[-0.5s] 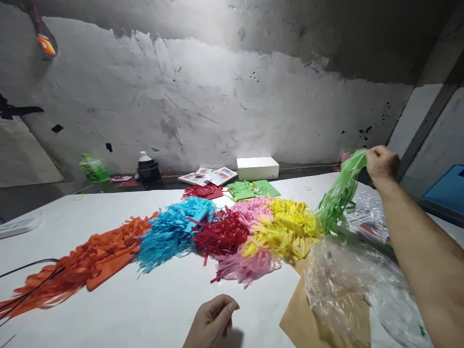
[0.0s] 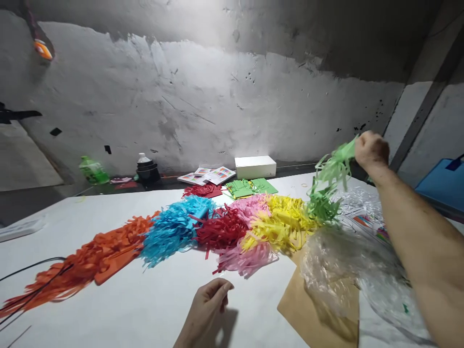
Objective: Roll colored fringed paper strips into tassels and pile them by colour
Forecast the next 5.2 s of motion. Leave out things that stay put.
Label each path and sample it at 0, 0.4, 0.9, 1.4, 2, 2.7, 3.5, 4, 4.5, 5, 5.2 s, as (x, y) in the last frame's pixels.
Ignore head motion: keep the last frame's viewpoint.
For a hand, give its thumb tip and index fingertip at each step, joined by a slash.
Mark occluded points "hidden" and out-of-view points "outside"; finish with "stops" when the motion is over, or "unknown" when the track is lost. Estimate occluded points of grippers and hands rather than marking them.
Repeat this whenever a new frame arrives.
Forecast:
light green fringed paper tassel: (311, 200) (281, 220) (211, 265) outside (170, 325) outside outside outside outside outside outside
left hand: (233, 283)/(233, 293) (236, 276)/(237, 279) (225, 303)/(227, 291) outside (148, 338)/(154, 328) outside outside outside outside outside outside

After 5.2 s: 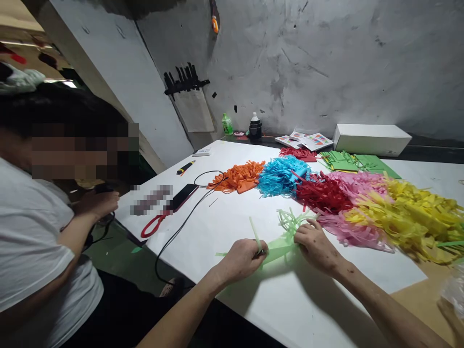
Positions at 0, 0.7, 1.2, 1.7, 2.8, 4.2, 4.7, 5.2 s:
light green fringed paper tassel: (279, 247) (284, 258) (285, 253) (276, 256) (284, 260) (286, 261) (289, 262) (286, 266)
left hand: (260, 256)/(264, 262) (266, 264)/(271, 248) (267, 257)/(268, 265) (265, 259)/(269, 262) (262, 261)/(269, 264) (271, 264)/(272, 274) (276, 266)/(274, 272) (276, 267)/(273, 272)
right hand: (304, 242)/(299, 249) (315, 271)/(313, 277) (316, 241)/(306, 229) (289, 245)/(283, 244) (305, 251)/(301, 260) (307, 259)/(303, 268) (303, 262)/(302, 266) (304, 261)/(299, 269)

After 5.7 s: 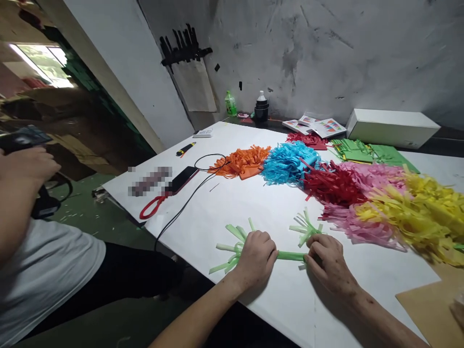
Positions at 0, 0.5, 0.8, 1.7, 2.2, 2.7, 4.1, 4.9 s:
light green fringed paper tassel: (290, 255) (289, 256) (290, 255) (289, 259) (291, 259) (292, 260) (309, 274) (361, 337)
left hand: (275, 249)/(273, 257) (270, 249)/(272, 255) (269, 250)/(273, 255) (277, 262)/(271, 267) (277, 255)/(278, 261) (274, 262)/(275, 271) (299, 261)/(298, 267) (375, 276)/(351, 275)
right hand: (310, 253)/(312, 260) (311, 254)/(308, 258) (314, 253)/(309, 259) (305, 258)/(307, 268) (308, 255)/(305, 262) (310, 265)/(309, 276) (308, 271)/(309, 274) (361, 276)/(362, 287)

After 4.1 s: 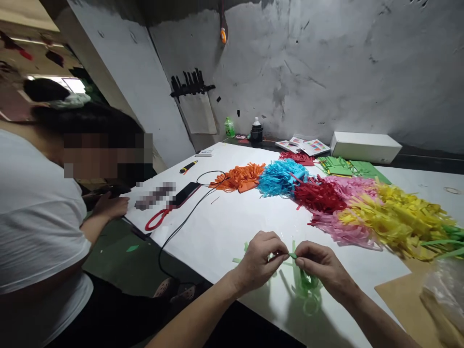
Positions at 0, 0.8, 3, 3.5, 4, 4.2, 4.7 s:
light green fringed paper tassel: (296, 263) (332, 301) hidden hidden (362, 267) (360, 281) (331, 272)
small shiny twist tie: hidden hidden hidden hidden outside (389, 240) (332, 247)
left hand: (288, 253)/(287, 259) (338, 252)/(326, 257) outside outside outside/(458, 261) (395, 243)/(382, 240) (332, 246)/(328, 247)
right hand: (295, 259)/(297, 264) (332, 258)/(333, 265) unknown

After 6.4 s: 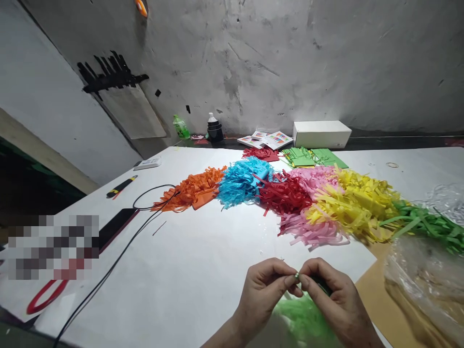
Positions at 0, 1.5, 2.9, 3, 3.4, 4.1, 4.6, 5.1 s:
light green fringed paper tassel: (301, 313) (296, 309) (299, 312) (298, 312) (295, 314) (280, 319) (284, 307) (278, 305)
left hand: (298, 278)/(297, 279) (294, 275)/(291, 274) (290, 283)/(296, 291) (288, 281)/(294, 289) (297, 281)/(294, 276) (304, 288)/(295, 283) (300, 310)/(293, 304) (278, 285)/(284, 278)
right hand: (303, 275)/(302, 287) (296, 277)/(294, 290) (301, 278)/(301, 289) (302, 277)/(300, 286) (304, 271)/(303, 279) (303, 267)/(305, 278) (331, 272)/(327, 278) (334, 304)/(334, 304)

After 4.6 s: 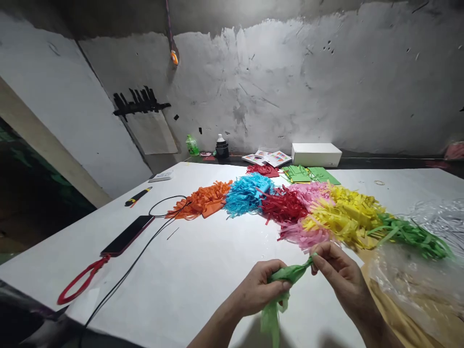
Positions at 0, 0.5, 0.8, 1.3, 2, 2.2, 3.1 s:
light green fringed paper tassel: (283, 285) (278, 282) (289, 280) (289, 286) (299, 278) (313, 270) (360, 257)
left hand: (294, 287)/(290, 287) (278, 270)/(283, 266) (268, 273)/(274, 267) (308, 265)/(303, 266) (324, 277)/(317, 280) (318, 285)/(318, 289) (362, 238)/(354, 236)
right hand: (316, 255)/(314, 263) (316, 273)/(318, 277) (328, 258)/(331, 261) (303, 254)/(308, 262) (319, 256)/(317, 252) (339, 245)/(338, 241) (367, 218)/(361, 216)

